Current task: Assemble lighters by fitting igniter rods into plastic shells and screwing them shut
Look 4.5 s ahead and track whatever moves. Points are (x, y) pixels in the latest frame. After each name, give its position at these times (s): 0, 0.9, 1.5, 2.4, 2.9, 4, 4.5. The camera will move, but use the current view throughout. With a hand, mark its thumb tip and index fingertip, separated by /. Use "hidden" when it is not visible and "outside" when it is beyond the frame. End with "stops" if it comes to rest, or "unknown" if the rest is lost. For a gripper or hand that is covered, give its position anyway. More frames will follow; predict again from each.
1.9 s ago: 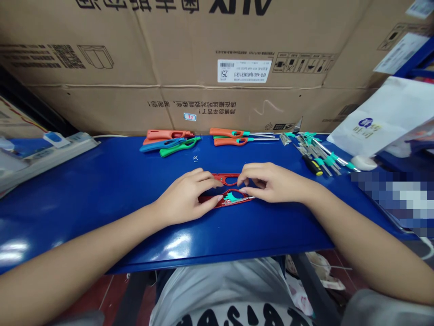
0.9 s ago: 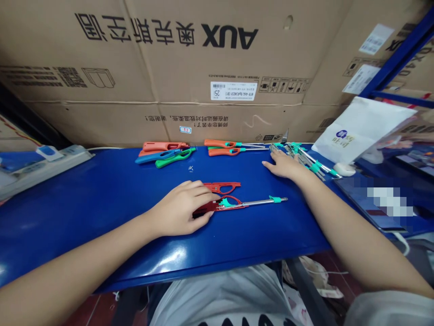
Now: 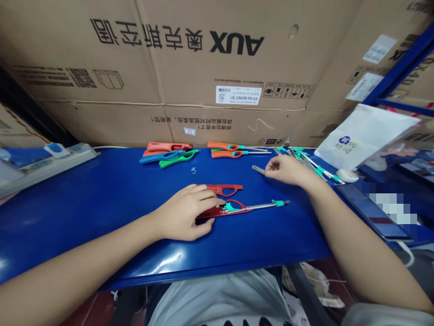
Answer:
small clear lighter fuel tank: (261, 171) (235, 199) (223, 201) (222, 201) (222, 201) (218, 192) (216, 200)
left hand: (210, 220)/(227, 206) (219, 218)/(226, 201) (222, 207)/(227, 206) (222, 205)/(226, 209) (222, 205)/(227, 207) (221, 197)/(223, 190) (221, 202)/(223, 197)
right hand: (264, 174)/(267, 175) (241, 204)/(243, 201) (229, 205)/(225, 200) (234, 196)/(232, 198) (232, 198)/(232, 200) (235, 218)/(232, 219) (230, 208)/(234, 204)

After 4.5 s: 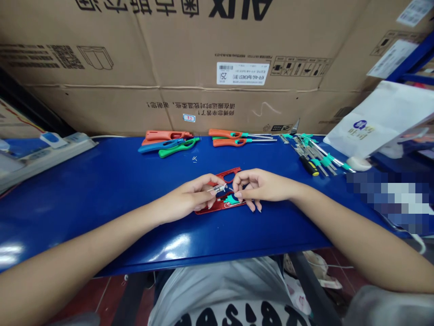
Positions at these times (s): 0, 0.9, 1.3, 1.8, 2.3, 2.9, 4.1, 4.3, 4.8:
left hand: (223, 191)/(225, 187) (224, 191)/(225, 193) (225, 194)/(226, 195) stops
right hand: (232, 198)/(237, 193) (231, 201)/(235, 203) (231, 202)/(236, 203) (233, 203)/(238, 206) (232, 203)/(237, 206) (232, 202)/(237, 206) (232, 203)/(238, 206) (233, 203)/(238, 206) (231, 198)/(235, 202)

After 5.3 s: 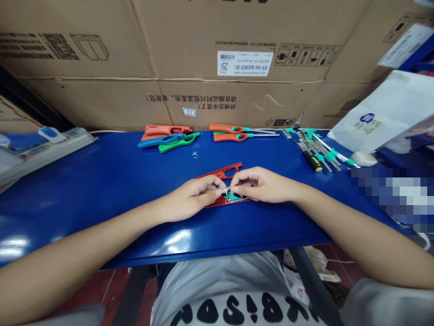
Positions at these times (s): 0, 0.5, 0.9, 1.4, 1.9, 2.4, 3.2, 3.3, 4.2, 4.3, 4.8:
left hand: (225, 192)/(226, 193) (225, 193)/(226, 194) (225, 193)/(227, 195) (225, 194)/(226, 196) (225, 193)/(226, 194) (224, 186)/(222, 187) (226, 186)/(220, 190) stops
right hand: (230, 192)/(233, 195) (232, 193)/(233, 197) (232, 194)/(233, 197) (231, 193)/(232, 196) (232, 193)/(231, 196) (228, 187)/(230, 189) (225, 185)/(231, 186) (226, 186)/(230, 186) (225, 186)/(230, 186) (225, 186)/(230, 186) (226, 182)/(229, 184)

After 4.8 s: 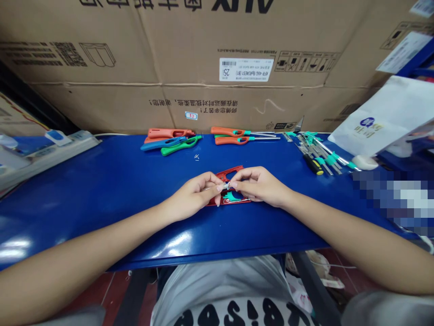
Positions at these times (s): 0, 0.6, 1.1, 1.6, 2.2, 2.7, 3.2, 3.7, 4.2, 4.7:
small clear lighter fuel tank: (222, 187) (222, 188) (221, 186) (222, 189) (222, 186) (222, 187) (219, 191) (220, 199) stops
left hand: (229, 187)/(223, 190) (230, 188)/(223, 192) (229, 186)/(223, 190) (230, 189)/(223, 193) (229, 185)/(223, 189) (230, 187)/(224, 191) (227, 191)/(221, 194) (222, 205)/(221, 202) (220, 202)/(222, 200) (218, 203)/(221, 202)
right hand: (228, 185)/(230, 186) (226, 189)/(233, 192) (227, 186)/(231, 187) (226, 188)/(232, 192) (227, 184)/(232, 185) (227, 185)/(231, 188) (231, 197)/(225, 181) (235, 205)/(227, 196) stops

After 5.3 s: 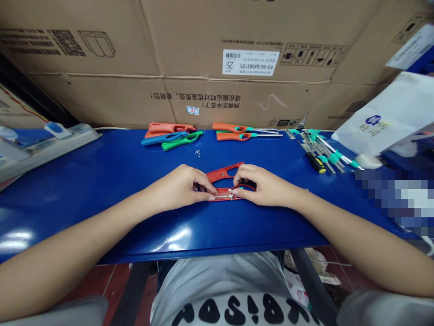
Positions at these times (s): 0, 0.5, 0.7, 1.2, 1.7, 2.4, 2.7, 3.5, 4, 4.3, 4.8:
left hand: (215, 198)/(220, 195) (216, 199)/(223, 198) (217, 200)/(222, 199) (218, 203)/(222, 203) (218, 205)/(220, 205) (218, 204)/(218, 205) (220, 202)/(220, 203) (223, 203)/(224, 203) (225, 203)/(226, 202) (222, 202)/(222, 203) (222, 204)/(222, 204)
right hand: (235, 192)/(236, 189) (236, 192)/(234, 190) (236, 192)/(234, 190) (238, 196)/(233, 189) (237, 204)/(236, 200) (242, 201)/(238, 198) (240, 198)/(236, 199) (244, 207)/(239, 196) (242, 203)/(239, 197) (243, 201)/(237, 196) (235, 196)/(239, 194)

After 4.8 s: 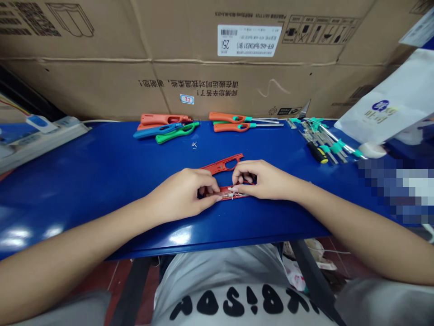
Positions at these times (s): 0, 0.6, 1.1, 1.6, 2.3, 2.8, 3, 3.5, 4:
red lighter shell with teal trigger and igniter rod: (235, 191) (236, 190) (235, 191) (235, 191) (232, 186) (230, 185) (229, 185) stops
small clear lighter fuel tank: (224, 195) (225, 195) (225, 195) (222, 194) hidden hidden hidden (215, 188) (210, 187)
left hand: (220, 198)/(219, 198) (222, 197)/(227, 195) (222, 197)/(228, 196) (216, 197)/(223, 195) (219, 195)/(234, 191) (220, 193)/(234, 190) (219, 193)/(234, 191) (214, 184)/(218, 184) (203, 169)/(207, 170)
right hand: (234, 189)/(237, 187) (242, 190)/(239, 185) (247, 193)/(238, 189) (251, 192)/(235, 189) (251, 186)/(232, 184) (248, 186)/(230, 184) (250, 183)/(233, 181) (253, 184)/(245, 185) (244, 169)/(239, 168)

